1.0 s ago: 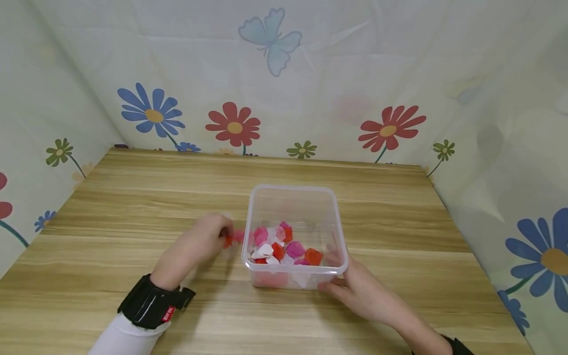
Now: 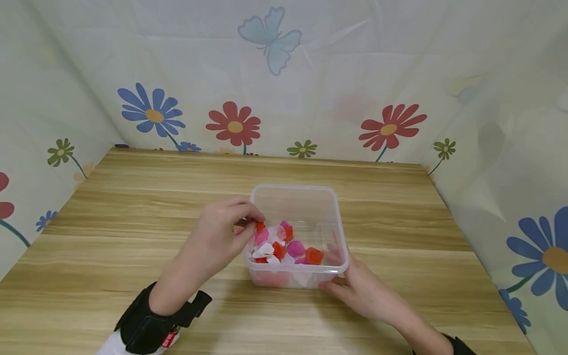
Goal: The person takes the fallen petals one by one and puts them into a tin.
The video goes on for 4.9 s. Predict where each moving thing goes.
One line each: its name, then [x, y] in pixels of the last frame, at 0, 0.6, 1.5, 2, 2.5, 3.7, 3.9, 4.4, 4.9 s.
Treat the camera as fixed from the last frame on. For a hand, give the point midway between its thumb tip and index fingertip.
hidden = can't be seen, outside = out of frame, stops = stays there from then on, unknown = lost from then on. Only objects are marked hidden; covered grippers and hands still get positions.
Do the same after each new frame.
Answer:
red petal: [260, 227] [269, 229] [270, 235] stops
translucent white petal: [234, 247] [234, 247] [234, 247] hidden hidden [249, 215] [259, 222] [265, 248] [265, 248]
left hand: [266, 224] [276, 229] [246, 220] [243, 240] [242, 241] [262, 214] [270, 222] [271, 219] [248, 204]

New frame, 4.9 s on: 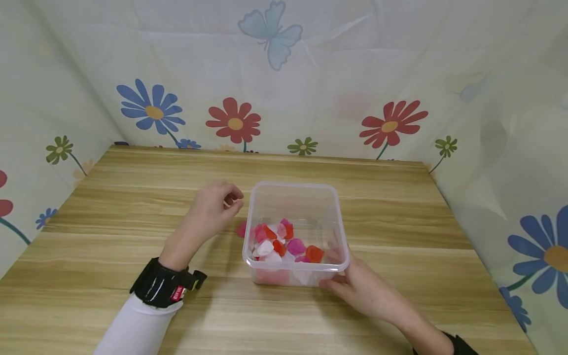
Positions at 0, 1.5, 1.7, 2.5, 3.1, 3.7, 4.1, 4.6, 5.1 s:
pink petal: [241, 230] [242, 229] [240, 229] [252, 196] [278, 227] [276, 257] stops
left hand: [249, 202] [253, 234] [249, 229] [259, 198] [285, 230] [266, 202] [245, 203] [239, 217] [238, 224]

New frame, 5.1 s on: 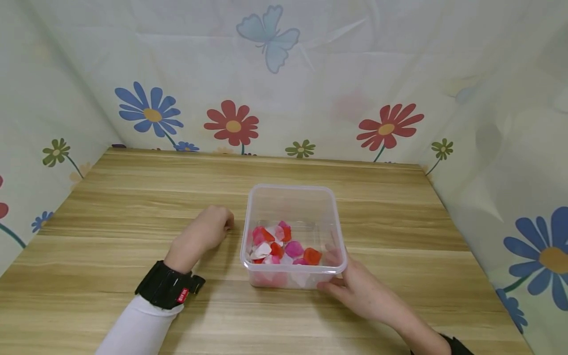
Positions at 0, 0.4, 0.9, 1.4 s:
translucent white petal: [228, 226] [231, 216] [247, 201] [273, 227]
left hand: [236, 226] [241, 214] [256, 202] [282, 226]

